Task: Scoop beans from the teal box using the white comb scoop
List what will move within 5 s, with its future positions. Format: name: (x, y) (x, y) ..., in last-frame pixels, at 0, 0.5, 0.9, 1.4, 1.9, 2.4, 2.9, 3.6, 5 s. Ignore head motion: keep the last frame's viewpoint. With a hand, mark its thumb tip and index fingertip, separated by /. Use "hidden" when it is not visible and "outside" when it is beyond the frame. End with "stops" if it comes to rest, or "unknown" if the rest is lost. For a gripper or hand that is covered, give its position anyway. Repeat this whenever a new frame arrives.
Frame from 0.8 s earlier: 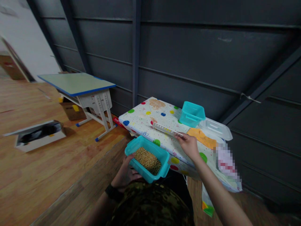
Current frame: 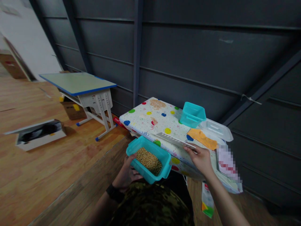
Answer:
white comb scoop: (176, 142) (176, 147) (175, 138) (171, 127) (168, 130) (171, 130) (172, 133) (175, 135) (173, 123)
right hand: (184, 145)/(182, 146) (184, 149)/(182, 151) (184, 143)/(186, 151) (177, 130)/(180, 136) (175, 133)/(179, 140) (178, 133)/(182, 140) (179, 135)/(185, 144) (182, 138)/(186, 146) (177, 126)/(180, 125)

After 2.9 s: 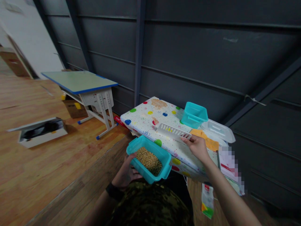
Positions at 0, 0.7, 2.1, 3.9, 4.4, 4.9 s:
teal box with beans: (149, 159) (150, 160) (150, 161) (144, 158) (144, 158) (141, 156)
white comb scoop: (173, 133) (176, 135) (174, 123) (160, 117) (157, 120) (156, 121)
left hand: (136, 152)/(137, 153) (137, 152)/(137, 153) (137, 154)/(137, 156) (132, 152)/(131, 152) (132, 151)/(130, 151) (131, 151)/(126, 149)
right hand: (180, 136)/(186, 145) (184, 138)/(187, 146) (178, 126)/(181, 125) (166, 121)/(166, 123) (165, 123)/(164, 124) (166, 124)/(163, 124)

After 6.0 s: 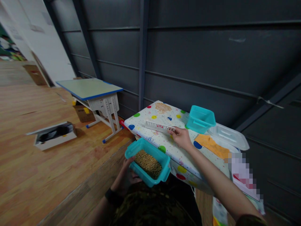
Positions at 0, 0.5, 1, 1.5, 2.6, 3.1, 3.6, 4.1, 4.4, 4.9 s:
teal box with beans: (148, 163) (150, 164) (148, 161) (148, 160) (149, 161) (149, 161) (148, 160) (143, 156) stops
white comb scoop: (159, 128) (164, 132) (168, 138) (171, 137) (173, 149) (173, 143) (173, 143) (168, 137) (165, 138) (163, 131)
left hand: (136, 157)/(135, 155) (138, 158)/(136, 156) (136, 155)/(136, 154) (137, 155)/(136, 154) (138, 155)/(136, 155) (139, 154)/(136, 155) (137, 155)/(135, 154) (132, 153)/(130, 150) stops
right hand: (169, 131)/(171, 136) (174, 136)/(171, 138) (180, 143)/(175, 143) (182, 143)/(179, 145) (186, 154)/(182, 153) (184, 149)/(183, 150) (182, 147)/(182, 154) (176, 141)/(181, 152) (173, 141)/(178, 151) (171, 136)/(175, 144)

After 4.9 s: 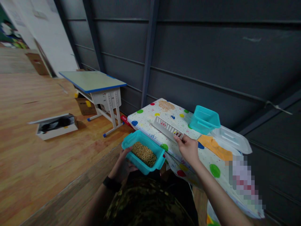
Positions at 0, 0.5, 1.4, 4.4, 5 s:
teal box with beans: (143, 152) (143, 152) (145, 156) (149, 160) (148, 159)
white comb scoop: (167, 129) (163, 137) (162, 116) (184, 129) (178, 131)
left hand: (134, 148)/(132, 146) (133, 147)/(132, 146) (135, 151)/(133, 148) (138, 154)/(137, 151) (138, 154)/(137, 150)
right hand: (175, 135)/(178, 143) (172, 143)/(173, 151) (166, 120)/(168, 120) (192, 134)/(195, 141) (185, 136)/(190, 146)

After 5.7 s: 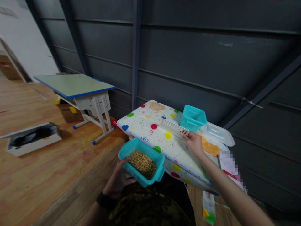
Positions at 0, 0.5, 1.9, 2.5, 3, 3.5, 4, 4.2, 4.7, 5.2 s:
white comb scoop: (173, 129) (174, 127) (169, 117) (167, 120) (165, 121) (164, 123) (164, 125) (164, 126) (165, 137) (165, 127)
right hand: (181, 132)/(182, 136) (180, 130)/(182, 135) (174, 123)/(174, 124) (171, 123)/(172, 123) (170, 125)/(171, 125) (168, 126)/(170, 127) (170, 129)/(171, 130) (170, 130)/(172, 132) (171, 142)/(173, 145) (170, 132)/(172, 136)

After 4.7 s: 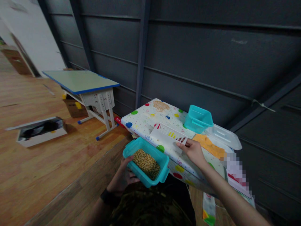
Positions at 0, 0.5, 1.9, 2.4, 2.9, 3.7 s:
white comb scoop: (169, 137) (169, 127) (166, 119) (161, 111) (162, 115) (164, 117)
right hand: (175, 142)/(177, 146) (175, 132)/(176, 136) (172, 125)/(170, 127) (168, 117)/(167, 120) (169, 118)/(171, 123) (170, 119)/(172, 122)

